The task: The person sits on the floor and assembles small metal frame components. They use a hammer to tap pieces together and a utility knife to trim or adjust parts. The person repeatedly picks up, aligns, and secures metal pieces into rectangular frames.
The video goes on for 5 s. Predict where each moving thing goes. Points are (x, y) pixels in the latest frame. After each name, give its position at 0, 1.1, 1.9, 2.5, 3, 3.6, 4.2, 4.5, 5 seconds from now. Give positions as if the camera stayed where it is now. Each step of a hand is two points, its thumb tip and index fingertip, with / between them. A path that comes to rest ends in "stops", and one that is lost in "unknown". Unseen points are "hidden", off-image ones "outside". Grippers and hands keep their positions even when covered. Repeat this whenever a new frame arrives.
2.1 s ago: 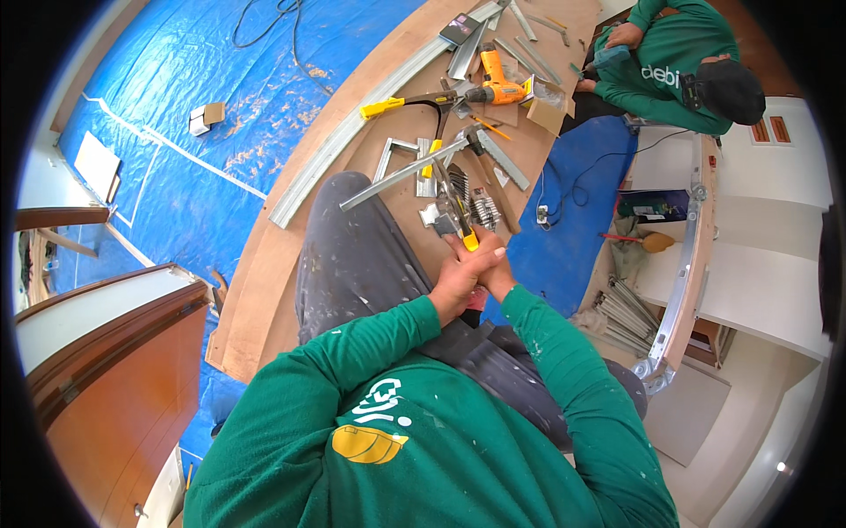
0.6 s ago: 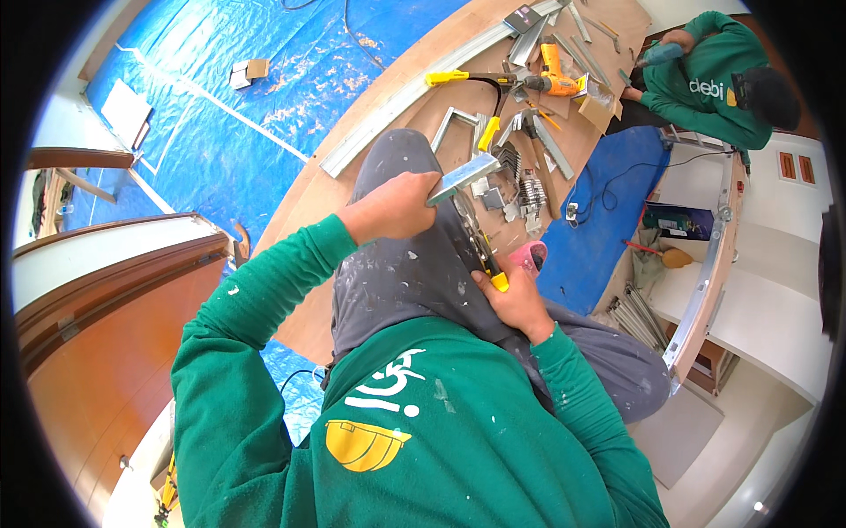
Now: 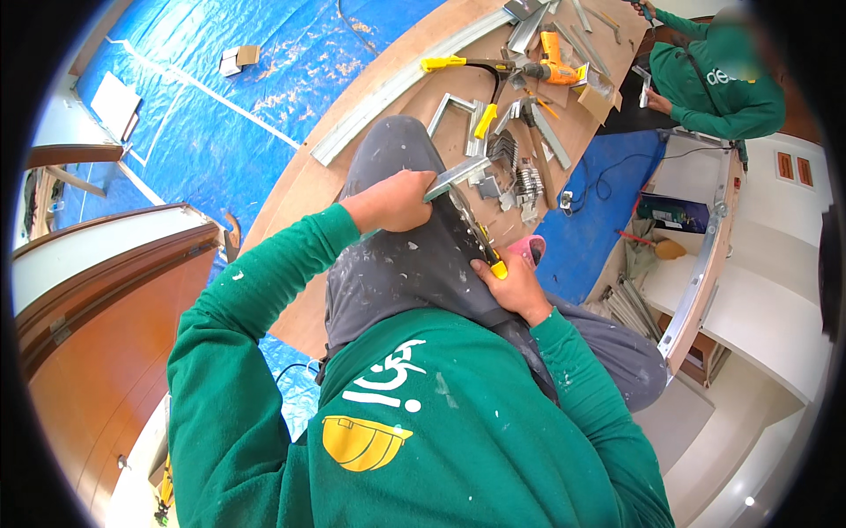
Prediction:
short galvanized metal channel: (430, 193) (432, 118) (481, 121) (485, 120) (487, 87) (424, 124) (420, 125) stops
yellow-handled tin snips: (480, 238) (492, 184) (487, 174) (487, 174) (500, 155) (458, 182) (459, 184) (455, 186) (450, 186)
left hand: (425, 202)/(426, 196) (497, 239)/(471, 195) (503, 212)/(494, 205) (505, 204)/(490, 202) (503, 80)/(498, 42) (428, 143)/(413, 141) (418, 140)/(405, 134) stops
right hand: (471, 264)/(487, 261) (471, 206)/(479, 204) (470, 184)/(471, 198) (468, 180)/(466, 197) (485, 172)/(496, 175) (451, 208)/(460, 192) (454, 210)/(461, 194) (449, 208)/(460, 204) (442, 208)/(454, 208)

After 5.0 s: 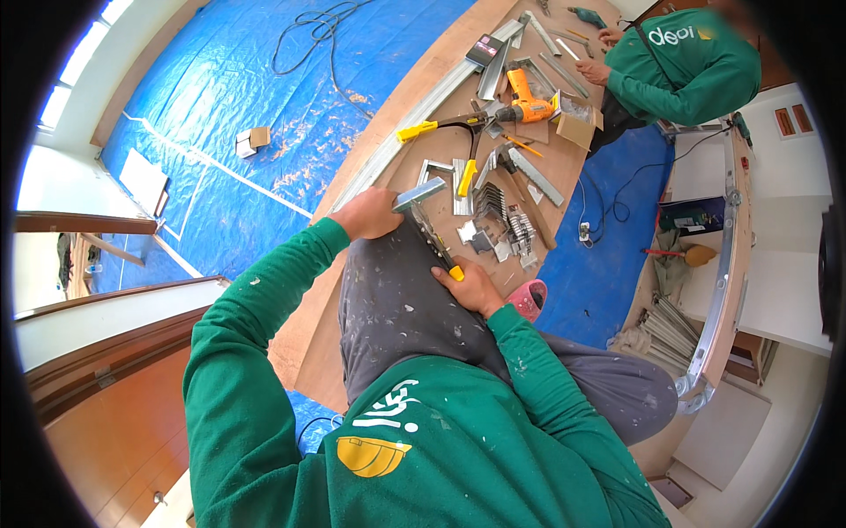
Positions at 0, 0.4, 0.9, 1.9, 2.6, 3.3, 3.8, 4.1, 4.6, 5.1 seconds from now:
short galvanized metal channel: (403, 201) (402, 203) (401, 202) (395, 202) (393, 200) (388, 192) (433, 197) (457, 218) (453, 222) (463, 232)
yellow-handled tin snips: (440, 248) (440, 250) (441, 248) (437, 248) (437, 247) (441, 247) (487, 205) (540, 179) (541, 183) (550, 189)
left hand: (398, 216)/(394, 209) (397, 217)/(395, 209) (397, 216)/(390, 210) (394, 217)/(386, 210) (397, 214)/(384, 211) (398, 208)/(377, 210) (440, 222)/(412, 217) (462, 245)/(434, 236) (442, 237)/(433, 232) (456, 261)/(446, 246)
right hand: (432, 270)/(449, 267) (431, 271)/(449, 270) (433, 269)/(449, 268) (433, 271)/(445, 260) (432, 273)/(444, 258) (434, 270)/(445, 259) (472, 228)/(464, 223) (511, 206)/(496, 192) (510, 203)/(504, 187) (514, 205)/(511, 192)

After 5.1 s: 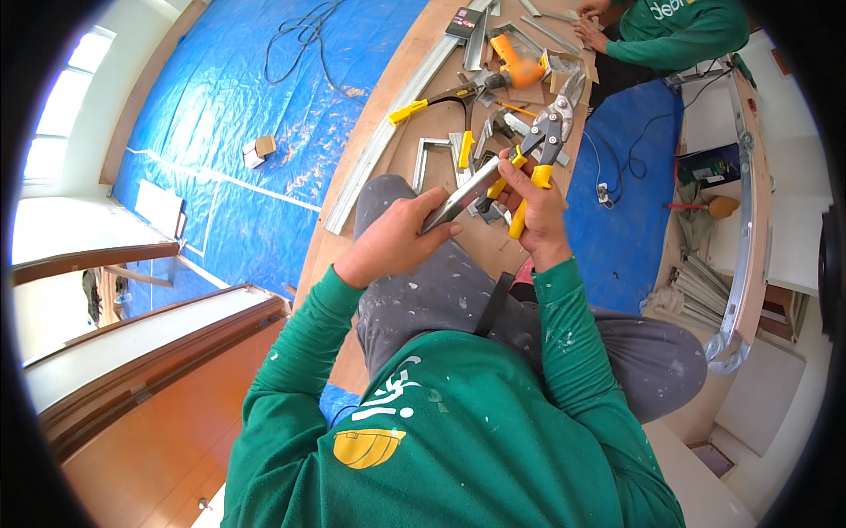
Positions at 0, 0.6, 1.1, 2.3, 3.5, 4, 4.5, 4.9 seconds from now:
short galvanized metal channel: (457, 201) (442, 225) (442, 223) (420, 195) (453, 223) stops
yellow-handled tin snips: (541, 145) (486, 174) (491, 172) (522, 285) (510, 300) (509, 293) stops
left hand: (453, 231)/(442, 217) (409, 215)/(409, 191) (419, 200)/(429, 187) (480, 136)/(468, 148) (534, 172)/(514, 193) (532, 169)/(514, 189) (534, 171)/(514, 189) (533, 169)/(508, 192)
right hand: (505, 166)/(502, 154) (461, 236)/(455, 199) (454, 234)/(447, 198) (507, 318)/(516, 285) (502, 334)/(512, 290) (499, 325)/(511, 285) (500, 323)/(515, 290) (502, 324)/(515, 295)

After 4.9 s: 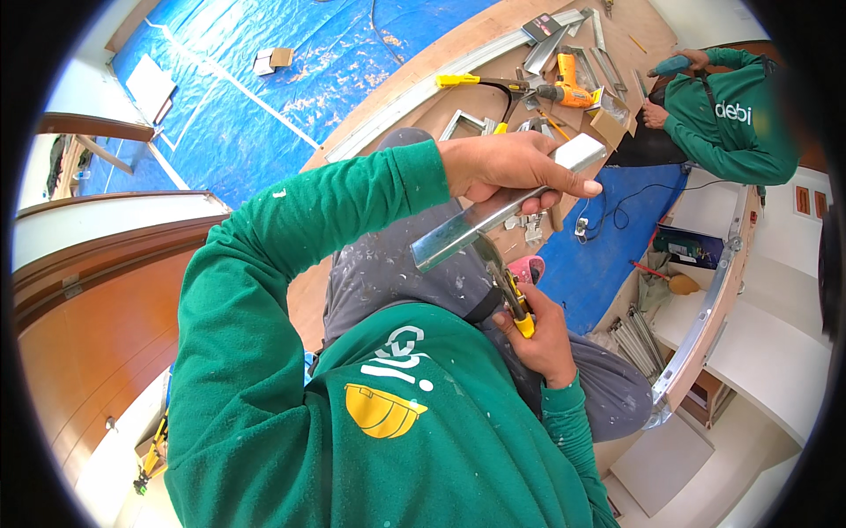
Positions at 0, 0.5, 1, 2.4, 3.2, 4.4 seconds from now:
short galvanized metal channel: (502, 203) (494, 218) (474, 208) (494, 187) (560, 131) (529, 129)
yellow-handled tin snips: (509, 290) (501, 294) (475, 281) (495, 266) (528, 175) (507, 176)
left hand: (598, 192)/(563, 200) (584, 205)/(555, 204) (543, 197)/(522, 200) (455, 108)/(473, 130) (527, 230)/(524, 210) (475, 152)/(467, 127)
right hand: (493, 317)/(510, 293) (488, 317)/(503, 303) (465, 308)/(484, 303) (482, 292)/(498, 289) (496, 185)/(500, 202) (481, 187)/(488, 200)

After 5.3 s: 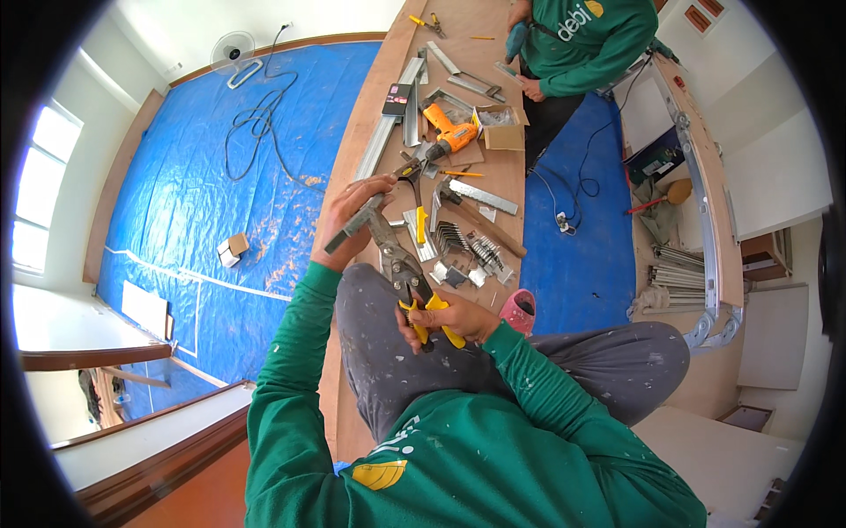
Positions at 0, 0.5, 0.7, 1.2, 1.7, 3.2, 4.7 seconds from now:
short galvanized metal channel: (354, 224) (312, 193) (358, 211) (381, 208) (368, 215) (428, 262) (349, 245)
yellow-handled tin snips: (407, 275) (432, 258) (437, 273) (439, 298) (439, 298) (439, 298) (438, 289)
left hand: (388, 198)/(388, 186) (342, 195)/(344, 200) (375, 222)/(374, 225) (402, 223)/(405, 220) (379, 222)/(405, 224) (437, 261)/(446, 289) (354, 242)/(370, 248)
right hand: (409, 320)/(405, 325) (432, 289)/(447, 263) (438, 297)/(460, 268) (447, 307)/(451, 267) (447, 310)/(450, 270) (425, 139)/(391, 170) (429, 291)/(431, 276)

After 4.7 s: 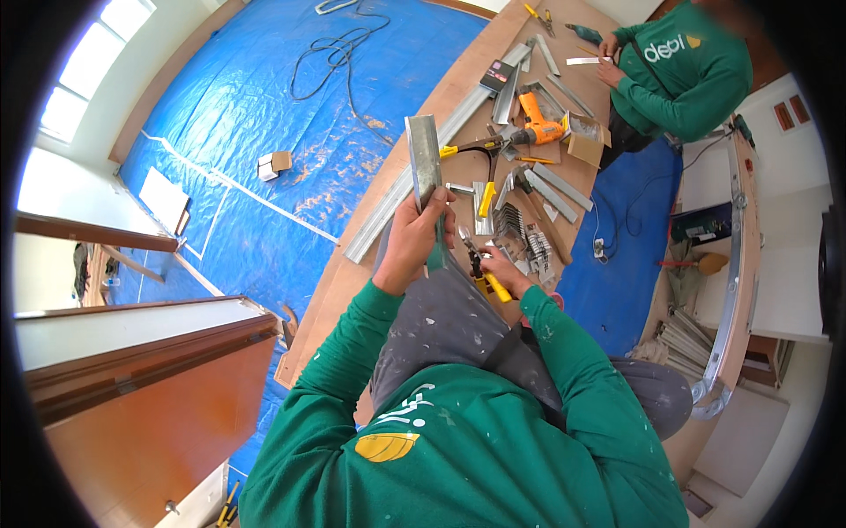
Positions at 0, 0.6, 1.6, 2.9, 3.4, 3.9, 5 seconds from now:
short galvanized metal channel: (430, 191) (382, 161) (426, 166) (461, 182) (442, 195) (436, 198) (455, 214)
yellow-handled tin snips: (480, 267) (469, 193) (501, 216) (529, 249) (546, 244) (511, 257) (483, 267)
left hand: (438, 190)/(447, 202) (398, 170)/(403, 181) (441, 180)/(442, 187) (469, 200)/(475, 210) (452, 197)/(472, 216) (448, 198)/(453, 198) (448, 225)/(440, 234)
right hand: (470, 265)/(475, 252) (503, 226)/(480, 156) (534, 251)/(516, 176) (546, 285)/(530, 215) (562, 285)/(545, 208) (506, 267)/(509, 227) (495, 200)/(487, 171)

